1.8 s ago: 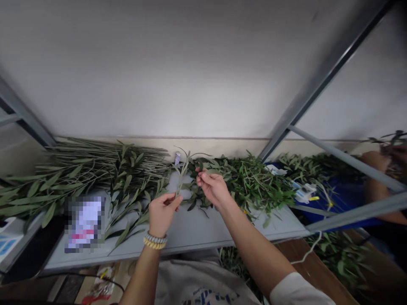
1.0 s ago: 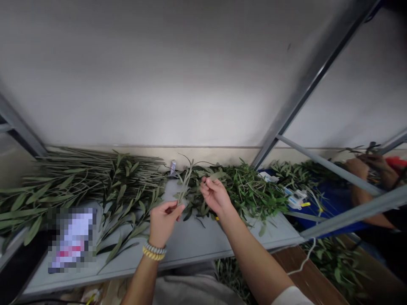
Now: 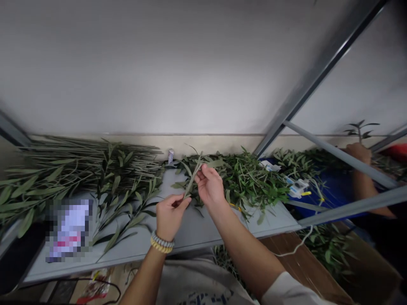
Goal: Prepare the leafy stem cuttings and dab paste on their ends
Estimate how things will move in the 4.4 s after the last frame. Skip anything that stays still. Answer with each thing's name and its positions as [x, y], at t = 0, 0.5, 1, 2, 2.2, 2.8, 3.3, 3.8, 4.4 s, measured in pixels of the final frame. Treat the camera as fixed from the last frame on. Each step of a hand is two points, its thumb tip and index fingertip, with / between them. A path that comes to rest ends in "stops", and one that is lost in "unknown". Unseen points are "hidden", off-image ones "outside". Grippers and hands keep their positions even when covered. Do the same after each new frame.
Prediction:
long leafy stem: [188, 189] [160, 196] [156, 197] [192, 197] [170, 197] [144, 213] [141, 234] [169, 202] [170, 186]
left hand: [190, 198]/[188, 198] [163, 207]/[161, 206] [158, 209]/[156, 209] [189, 208]/[187, 207] [167, 208]/[167, 207] [143, 226]/[144, 224] [141, 245]/[142, 241] [164, 214]/[164, 213] [166, 195]/[167, 197]
right hand: [202, 164]/[208, 170] [171, 168]/[178, 175] [167, 172]/[174, 177] [212, 182]/[214, 189] [191, 177]/[193, 185] [165, 187]/[170, 197] [164, 212]/[171, 213] [193, 189]/[195, 197] [187, 173]/[189, 182]

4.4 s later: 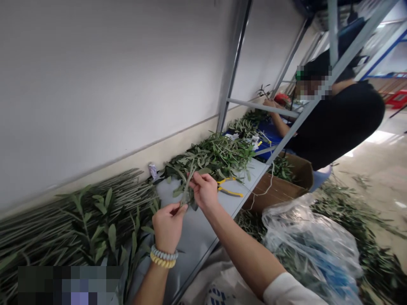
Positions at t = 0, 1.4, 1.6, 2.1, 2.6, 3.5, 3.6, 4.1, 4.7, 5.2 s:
long leafy stem: [184, 195] [185, 190] [185, 184] [186, 183] [190, 186] [195, 191] [196, 191] [211, 187] [229, 162] [227, 169]
left hand: [186, 205]/[185, 206] [189, 199]/[185, 201] [190, 193]/[186, 195] [189, 192]/[186, 195] [192, 195]/[189, 198] [193, 199]/[194, 196] [194, 198]/[195, 196] [209, 196]/[211, 194] [225, 169]/[227, 168] [222, 175]/[223, 175]
right hand: [195, 173]/[200, 180] [195, 160]/[198, 166] [198, 154]/[201, 160] [199, 153]/[201, 159] [202, 156]/[204, 161] [205, 162]/[204, 163] [206, 163]/[205, 164] [222, 163]/[221, 165] [241, 140]/[239, 139] [238, 146]/[238, 147]

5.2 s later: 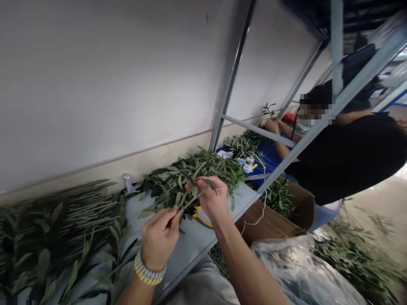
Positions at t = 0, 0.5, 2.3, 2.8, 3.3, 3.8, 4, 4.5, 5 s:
long leafy stem: [182, 208] [169, 238] [104, 265] [101, 263] outside [75, 297] [124, 234] [135, 213] [130, 221]
left hand: [177, 213]/[180, 213] [162, 243]/[165, 244] [118, 265]/[118, 272] [113, 270]/[114, 270] outside [96, 299]/[92, 297] [131, 238]/[129, 236] [142, 220]/[141, 221] [135, 229]/[136, 228]
right hand: [199, 182]/[201, 181] [186, 209]/[189, 207] unknown

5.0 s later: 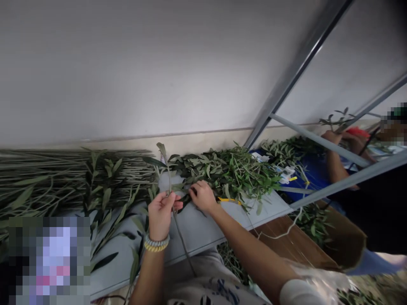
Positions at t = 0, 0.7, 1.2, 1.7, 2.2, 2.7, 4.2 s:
long leafy stem: [170, 187] [153, 198] [142, 229] [145, 239] [146, 270] [175, 200] [157, 199]
small leaf sprig: hidden [186, 203] [187, 204] [181, 212] [205, 253] [210, 204] hidden
left hand: [175, 194]/[173, 195] [160, 206]/[158, 207] [150, 241]/[148, 239] [151, 251]/[153, 243] [157, 283]/[155, 261] [184, 206]/[179, 203] [165, 204]/[158, 209]
right hand: [191, 190]/[190, 188] [235, 260]/[231, 264] [197, 203]/[191, 195] [191, 206]/[186, 206] [198, 252]/[191, 247] [210, 199]/[207, 205] [161, 169]/[161, 165]

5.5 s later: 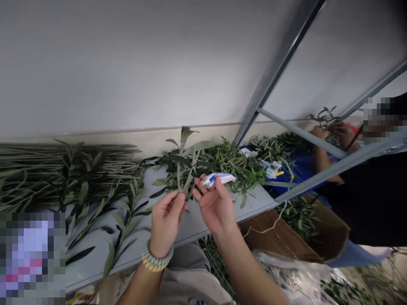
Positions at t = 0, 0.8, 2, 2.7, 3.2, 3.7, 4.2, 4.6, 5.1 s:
long leafy stem: [182, 188] [202, 172] [200, 175] [194, 177] [185, 181] [127, 179] [95, 192] [105, 190] [106, 191]
small white paste tube: [216, 179] [223, 167] [214, 172] [205, 176] [204, 175] [175, 156] [148, 148] [146, 152] [145, 152]
left hand: [183, 194]/[185, 195] [205, 180]/[207, 189] [199, 181]/[199, 196] [195, 184]/[192, 198] [187, 186]/[186, 199] [131, 183]/[132, 189] [96, 195]/[100, 203] [105, 192]/[110, 198] [107, 194]/[112, 199]
right hand: [216, 173]/[211, 176] [224, 163]/[213, 163] [221, 164]/[208, 166] [214, 170]/[202, 170] [216, 170]/[209, 168] [184, 158]/[180, 163] [151, 150]/[150, 149] [155, 156]/[151, 154] [155, 151]/[149, 152]

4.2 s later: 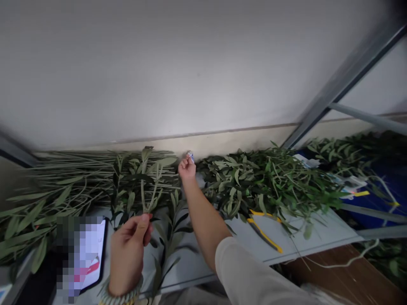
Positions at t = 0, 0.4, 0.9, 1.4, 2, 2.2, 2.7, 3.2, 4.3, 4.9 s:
long leafy stem: [147, 209] [154, 206] [155, 206] [152, 202] [161, 199] [161, 204] [148, 207] [147, 217] [197, 207] [186, 206]
small white paste tube: [190, 157] [187, 161] [185, 160] [193, 162] [187, 167] [187, 162] [188, 161] [184, 158] [190, 171] [190, 171]
small leaf sprig: hidden hidden hidden hidden hidden hidden hidden hidden [230, 226] [217, 231]
left hand: [149, 214]/[151, 222] [156, 210]/[158, 214] [157, 211]/[160, 216] [155, 207]/[157, 209] [164, 206]/[168, 210] [164, 208]/[168, 213] [151, 212]/[156, 216] [150, 224]/[155, 228] [202, 213]/[200, 210] [193, 214]/[191, 215]
right hand: [189, 157]/[189, 156] [192, 163]/[189, 161] [191, 157]/[186, 159] [193, 161]/[197, 161] [193, 165]/[190, 162] [187, 165]/[186, 163] [188, 163]/[190, 163] [183, 164]/[188, 160] [228, 230]/[226, 224] [216, 227]/[210, 226]

